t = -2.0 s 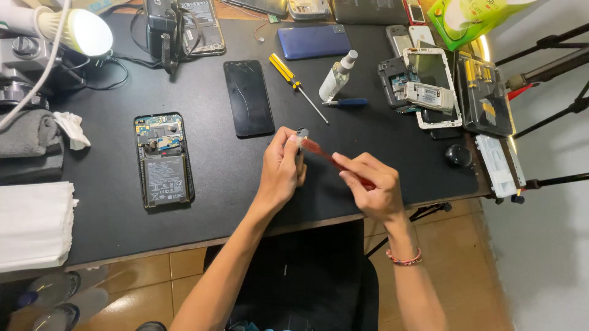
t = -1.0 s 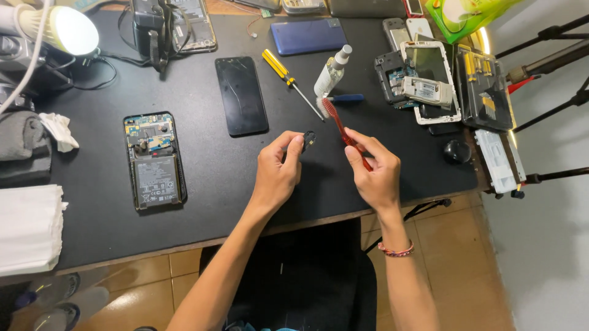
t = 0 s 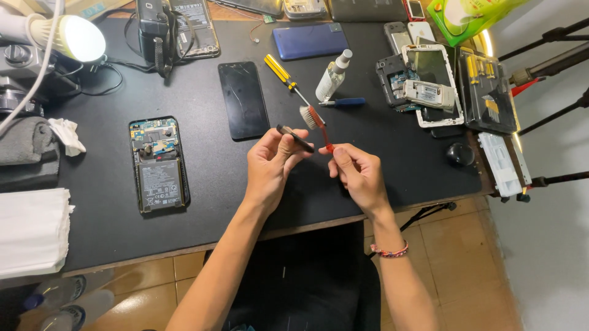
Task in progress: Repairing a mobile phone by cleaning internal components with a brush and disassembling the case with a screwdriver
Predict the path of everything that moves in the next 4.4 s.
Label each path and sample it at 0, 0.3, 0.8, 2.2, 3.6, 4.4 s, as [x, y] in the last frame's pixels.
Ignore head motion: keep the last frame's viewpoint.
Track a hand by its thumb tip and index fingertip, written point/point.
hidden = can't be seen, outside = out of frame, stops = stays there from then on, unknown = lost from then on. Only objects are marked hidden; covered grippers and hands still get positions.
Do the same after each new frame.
red toothbrush: [329, 147] [338, 155] [352, 154] [338, 160] [347, 139] [337, 157]
small black phone component: [295, 139] [298, 139] [290, 137] [293, 140] [303, 148] [293, 142]
left hand: [288, 132]/[299, 130] [293, 134]/[299, 135] [285, 131]/[291, 133] [294, 135]/[307, 137] [300, 144]/[309, 133] [291, 136]/[302, 137]
right hand: [337, 149]/[321, 152] [346, 157]/[334, 155] [358, 155]/[349, 154] [338, 160]/[335, 157] [350, 143]/[349, 137] [339, 160]/[335, 156]

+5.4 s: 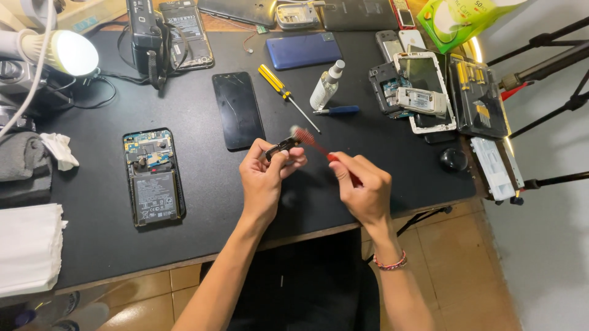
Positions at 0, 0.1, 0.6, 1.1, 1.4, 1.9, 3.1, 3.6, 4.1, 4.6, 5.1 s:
red toothbrush: [330, 156] [342, 150] [337, 153] [339, 145] [349, 137] [324, 169] [310, 150] [192, 164] [142, 148] [151, 144] [220, 146]
small black phone component: [283, 147] [282, 145] [284, 145] [303, 153] [312, 156] [300, 150] [290, 157] [185, 173] [141, 159] [146, 158] [146, 158]
left hand: [287, 150]/[284, 155] [284, 150]/[280, 155] [280, 147]/[283, 159] [300, 156]/[300, 154] [314, 168]/[308, 146] [299, 159]/[289, 144] [288, 169]/[279, 155] [159, 191]/[144, 176] [107, 181]/[103, 171] [106, 184]/[101, 168] [200, 181]/[204, 170]
right hand: [331, 162]/[330, 156] [343, 157]/[343, 151] [337, 159]/[336, 152] [345, 151]/[332, 153] [328, 152]/[328, 147] [329, 164]/[322, 166] [296, 164]/[298, 149] [189, 185]/[188, 170] [164, 163]/[143, 151] [164, 160]/[146, 146] [227, 157]/[218, 144]

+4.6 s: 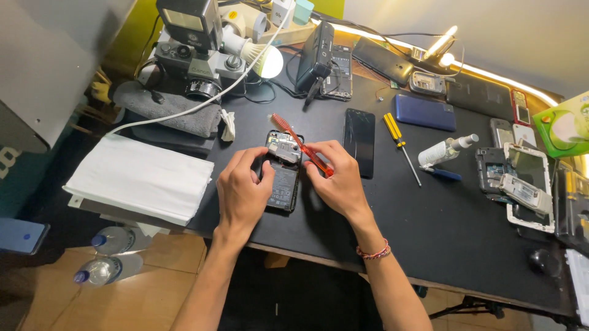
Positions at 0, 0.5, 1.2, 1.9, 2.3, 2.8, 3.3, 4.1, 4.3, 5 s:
red toothbrush: [304, 147] [351, 168] [419, 212] [483, 221] [487, 211] [509, 212] [511, 216] [494, 227] [497, 231] [496, 237]
small blue-handled tool: [443, 173] [443, 173] [443, 173] [443, 173] [446, 174] [440, 166] [432, 166] stops
left hand: [264, 165]/[266, 152] [332, 190]/[344, 183] [408, 215]/[422, 211] [445, 226]/[460, 208] [458, 221]/[461, 186] [493, 212]/[487, 169] [501, 301]/[505, 257] [486, 241]/[481, 216] [488, 279]/[494, 244] [358, 182]/[379, 172]
right hand: [306, 162]/[301, 147] [356, 179]/[355, 166] [437, 224]/[436, 212] [494, 235]/[500, 227] [495, 221]/[499, 213] [525, 221]/[527, 213] [530, 226]/[531, 217] [507, 239]/[505, 232] [511, 241]/[511, 233] [364, 211]/[385, 177]

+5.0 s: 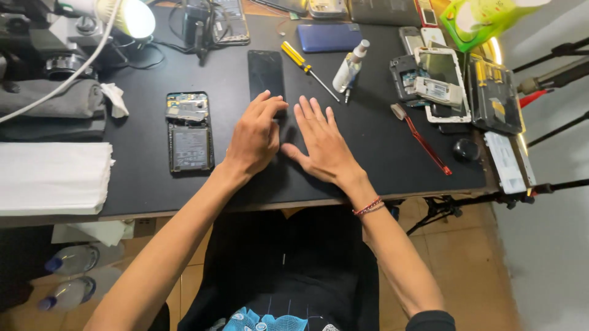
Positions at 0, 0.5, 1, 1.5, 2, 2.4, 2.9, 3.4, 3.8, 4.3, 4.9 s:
cracked phone screen assembly: [267, 81] [264, 81] [267, 81] [265, 89] [218, 77] [199, 108] [189, 124] [191, 128] [190, 126] [168, 105] [203, 99]
opened phone body with battery: [190, 132] [190, 132] [190, 132] [190, 132] [190, 132] [190, 132] hidden hidden hidden [154, 104] [160, 109]
left hand: [269, 120]/[285, 105] [273, 132]/[281, 111] [279, 111]/[255, 71] [278, 112]/[237, 73] [216, 107]/[207, 84] [171, 118]/[184, 98] [172, 146]/[158, 119] [178, 151]/[161, 124] [193, 155]/[156, 119] [172, 131]/[134, 98] [169, 126]/[148, 91]
right hand: [283, 148]/[295, 109] [280, 163]/[275, 126] [294, 120]/[290, 103] [281, 102]/[288, 73] [236, 91]/[240, 66] [202, 104]/[203, 75] [189, 127]/[192, 102] [195, 134]/[194, 110] [198, 133]/[196, 109] [178, 110]/[178, 86] [209, 95]/[213, 74]

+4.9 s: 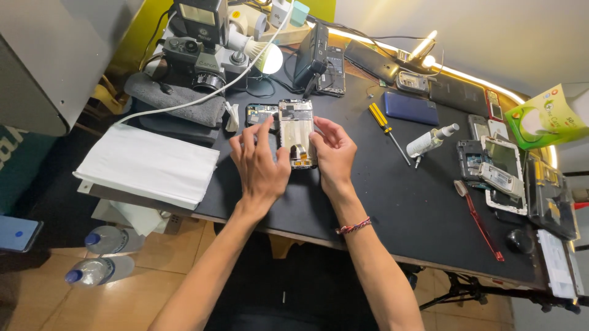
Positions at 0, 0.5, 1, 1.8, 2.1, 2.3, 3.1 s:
opened phone body with battery: [263, 133] [268, 137] [259, 129] [253, 125] [255, 123] [253, 128] [253, 128]
left hand: [278, 152]/[270, 120] [285, 163]/[275, 130] [273, 157]/[267, 127] [264, 154]/[262, 119] [278, 159]/[279, 117] [304, 161]/[314, 121] [409, 205]/[426, 186]
right hand: [311, 134]/[319, 117] [319, 139]/[322, 125] [297, 147]/[299, 124] [304, 152]/[301, 124] [314, 150]/[312, 124] [328, 153]/[328, 127] [434, 193]/[437, 181]

